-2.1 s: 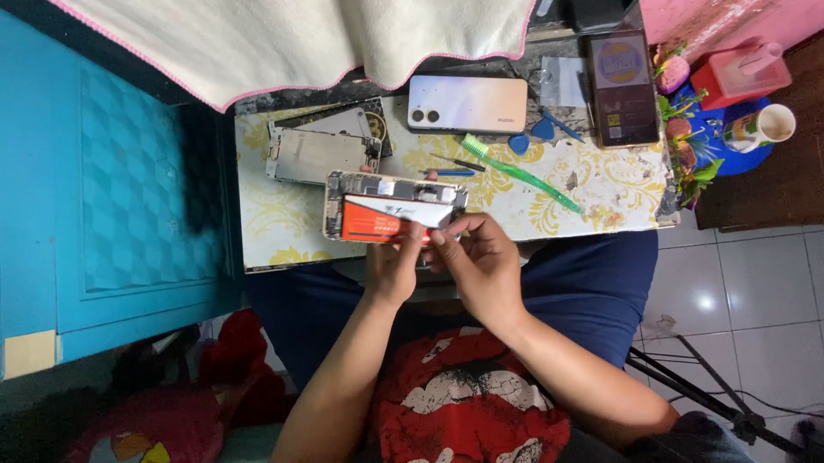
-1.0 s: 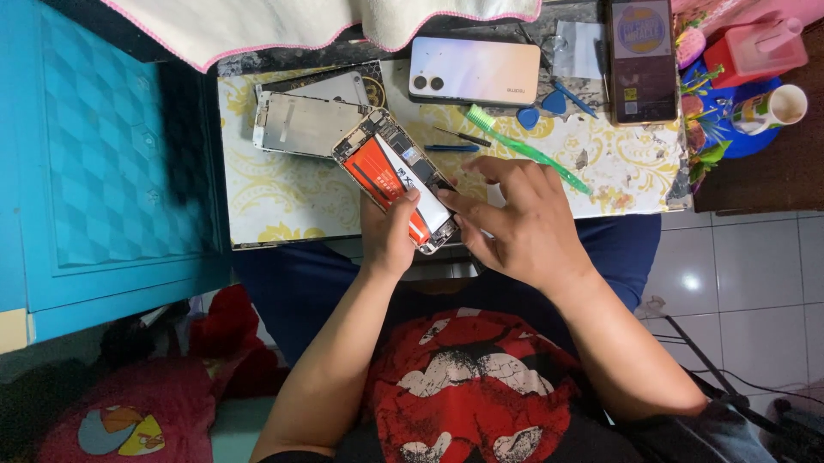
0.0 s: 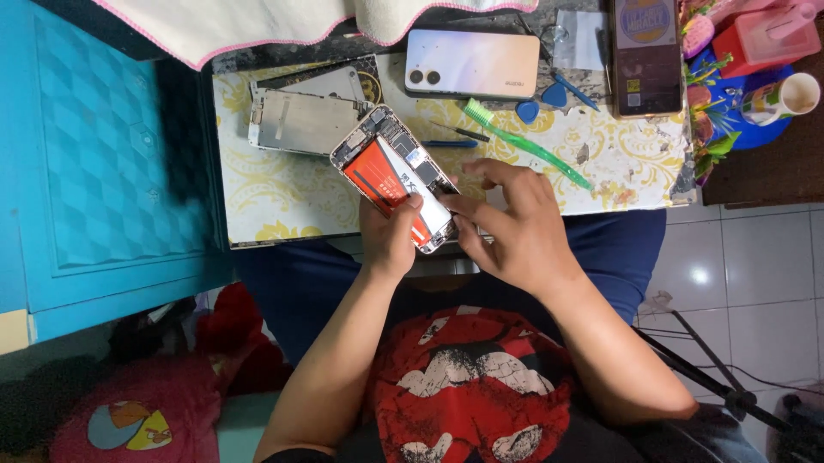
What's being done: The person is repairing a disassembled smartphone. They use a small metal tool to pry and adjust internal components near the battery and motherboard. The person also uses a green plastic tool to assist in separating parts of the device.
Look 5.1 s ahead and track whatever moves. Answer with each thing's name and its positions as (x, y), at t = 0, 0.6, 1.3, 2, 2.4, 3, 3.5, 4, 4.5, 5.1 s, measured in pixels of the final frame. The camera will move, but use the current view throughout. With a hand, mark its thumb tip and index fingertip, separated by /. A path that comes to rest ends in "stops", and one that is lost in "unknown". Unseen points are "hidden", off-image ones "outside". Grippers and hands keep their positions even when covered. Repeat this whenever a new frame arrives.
opened smartphone with orange battery: (397, 177) (382, 125) (382, 113) (396, 152) (382, 175) (391, 172) stops
left hand: (418, 192)/(399, 167) (451, 145)/(419, 106) (420, 134)/(402, 91) (421, 176)/(396, 137) (392, 184)/(377, 163) (396, 174)/(393, 167) (392, 169)/(387, 160) stops
right hand: (461, 213)/(443, 199) (456, 175)/(462, 149) (455, 159)/(461, 138) (448, 168)/(460, 153) (508, 158)/(502, 151) (474, 177)/(479, 165) (475, 178)/(477, 167) (477, 174)/(479, 168) (479, 177)/(481, 171) (539, 116)/(559, 114)

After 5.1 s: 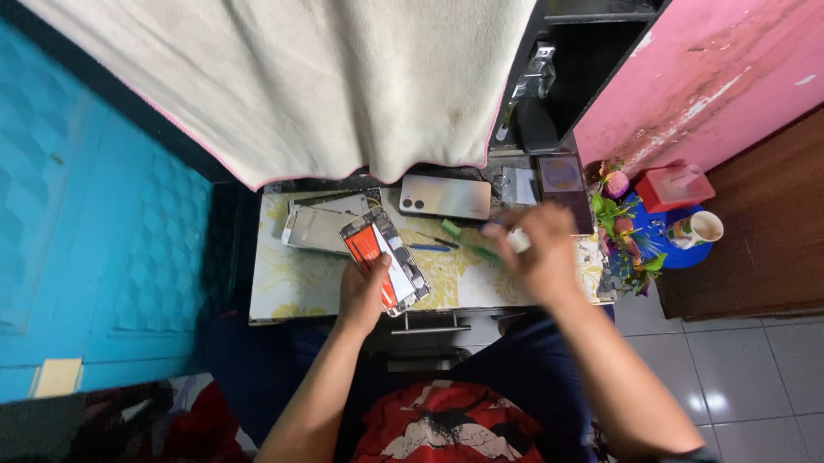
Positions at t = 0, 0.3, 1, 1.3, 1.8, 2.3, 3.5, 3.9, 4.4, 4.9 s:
opened smartphone with orange battery: (385, 261) (387, 263) (387, 264) (388, 265) (387, 264) (385, 258) (349, 270) (350, 271) (349, 269) (347, 261)
left hand: (386, 259)/(383, 255) (388, 258)/(387, 269) (388, 259)/(390, 265) (387, 259)/(394, 255) (386, 259)/(390, 260) (388, 249)/(390, 251) (398, 275)/(365, 238) (398, 276)/(363, 239) (392, 273)/(360, 242) (397, 262)/(358, 239)
right hand: (488, 228)/(500, 227) (612, 46)/outside (566, 19)/(574, 6) (561, 14)/(570, 7) (567, 8)/(568, 9) (567, 47)/(559, 56) (404, 242)/(408, 242) (401, 244)/(405, 242) (401, 240)/(405, 239) (405, 227)/(410, 233)

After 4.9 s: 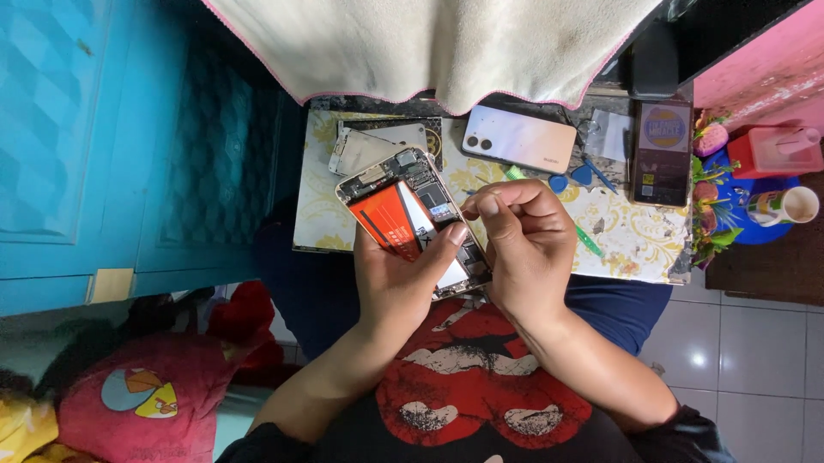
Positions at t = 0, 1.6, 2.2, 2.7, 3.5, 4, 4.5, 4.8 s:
blue plastic pry tool: (485, 198) (485, 198) (485, 198) (485, 198) (491, 196) (467, 238) (460, 236) (515, 235)
left hand: (470, 234)/(425, 197) (407, 219)/(389, 195) (419, 215)/(408, 200) (410, 215)/(405, 201) (425, 237)/(407, 200) (433, 251)/(415, 205) (439, 249)/(408, 200) (428, 247)/(390, 194)

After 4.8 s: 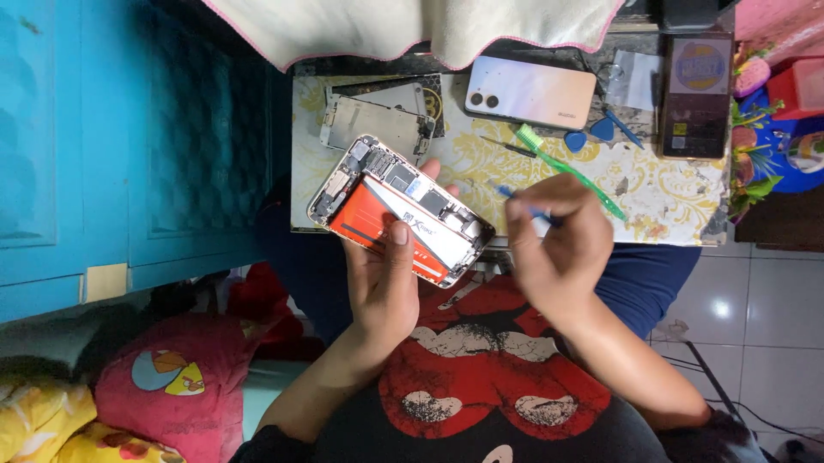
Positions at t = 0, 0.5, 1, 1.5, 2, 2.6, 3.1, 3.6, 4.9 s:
opened smartphone with orange battery: (400, 212) (413, 205) (409, 205) (407, 203) (415, 200) (418, 196) (425, 189) (424, 191) (422, 208)
blue plastic pry tool: (525, 206) (490, 203) (477, 203) (466, 197) (480, 196) (478, 194) (481, 191) (479, 195) (492, 225)
left hand: (425, 227)/(380, 168) (440, 221)/(396, 167) (428, 230)/(403, 167) (428, 225)/(407, 168) (431, 222)/(407, 166) (432, 215)/(403, 153) (439, 207)/(428, 154) (435, 208)/(423, 153) (426, 220)/(437, 180)
right hand: (515, 204)/(519, 202) (492, 208)/(506, 202) (483, 219)/(496, 220) (476, 216)/(481, 212) (483, 203)/(487, 201) (489, 203)/(491, 198) (492, 199)/(494, 195) (487, 207)/(493, 200) (510, 244)/(510, 241)

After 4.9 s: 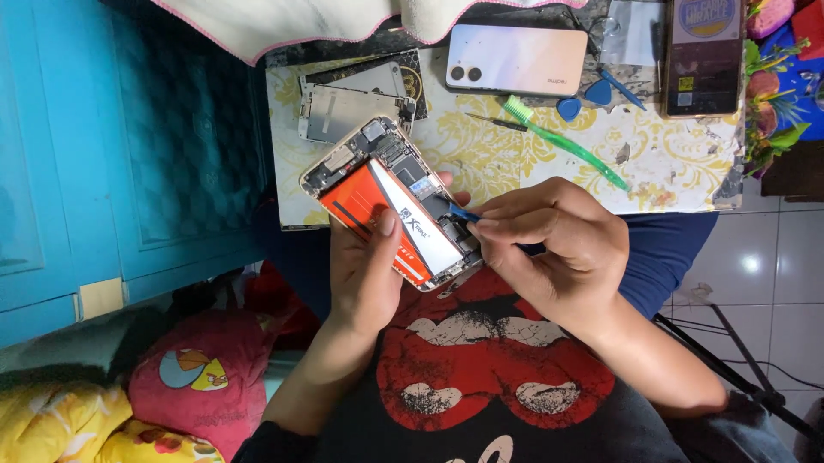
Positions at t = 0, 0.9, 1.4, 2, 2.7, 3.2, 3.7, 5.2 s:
opened smartphone with orange battery: (393, 203) (382, 198) (394, 193) (388, 206) (389, 213) (396, 210) (404, 218) (404, 198)
blue plastic pry tool: (469, 216) (456, 207) (464, 199) (469, 225) (453, 211) (448, 193) (440, 185) (456, 190)
left hand: (394, 217)/(410, 171) (447, 221)/(409, 179) (453, 209)/(432, 181) (446, 221)/(422, 186) (437, 230)/(403, 185) (429, 235)/(374, 184) (441, 260)/(413, 239) (431, 249)/(426, 237)
right hand: (485, 236)/(486, 233) (468, 223)/(471, 217) (476, 211)/(479, 208) (485, 244)/(487, 238) (467, 238)/(482, 230) (462, 220)/(474, 214) (451, 207)/(462, 207) (467, 208)/(476, 205)

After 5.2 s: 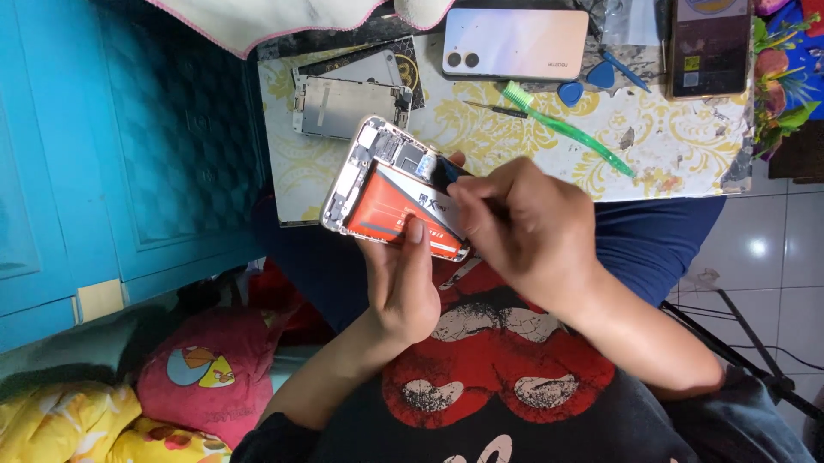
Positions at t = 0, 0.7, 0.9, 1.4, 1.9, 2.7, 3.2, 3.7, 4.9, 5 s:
opened smartphone with orange battery: (400, 189) (398, 192) (409, 186) (380, 193) (384, 194) (381, 187) (381, 186) (383, 174) (410, 172) (412, 172)
blue plastic pry tool: (452, 179) (458, 190) (463, 179) (480, 140) (465, 134) stops
small SIM card tray: hidden hidden hidden hidden (424, 182) (420, 177) (426, 171) (502, 82) hidden hidden
left hand: (430, 241)/(423, 228) (405, 217)/(384, 165) (423, 216)/(386, 164) (385, 193)/(364, 157) (413, 198)/(378, 167) (408, 194)/(377, 160) (412, 178)/(388, 154) (402, 163)/(378, 145) (420, 166)/(409, 154) (421, 166)/(410, 153)
right hand: (464, 197)/(474, 194) (472, 212)/(476, 205) (462, 202)/(493, 223) (483, 143)/(482, 130) (439, 177)/(427, 175) (441, 178)/(437, 176) (430, 169)/(431, 174) (510, 79)/(511, 94) (528, 22)/(517, 26) (528, 24)/(517, 29)

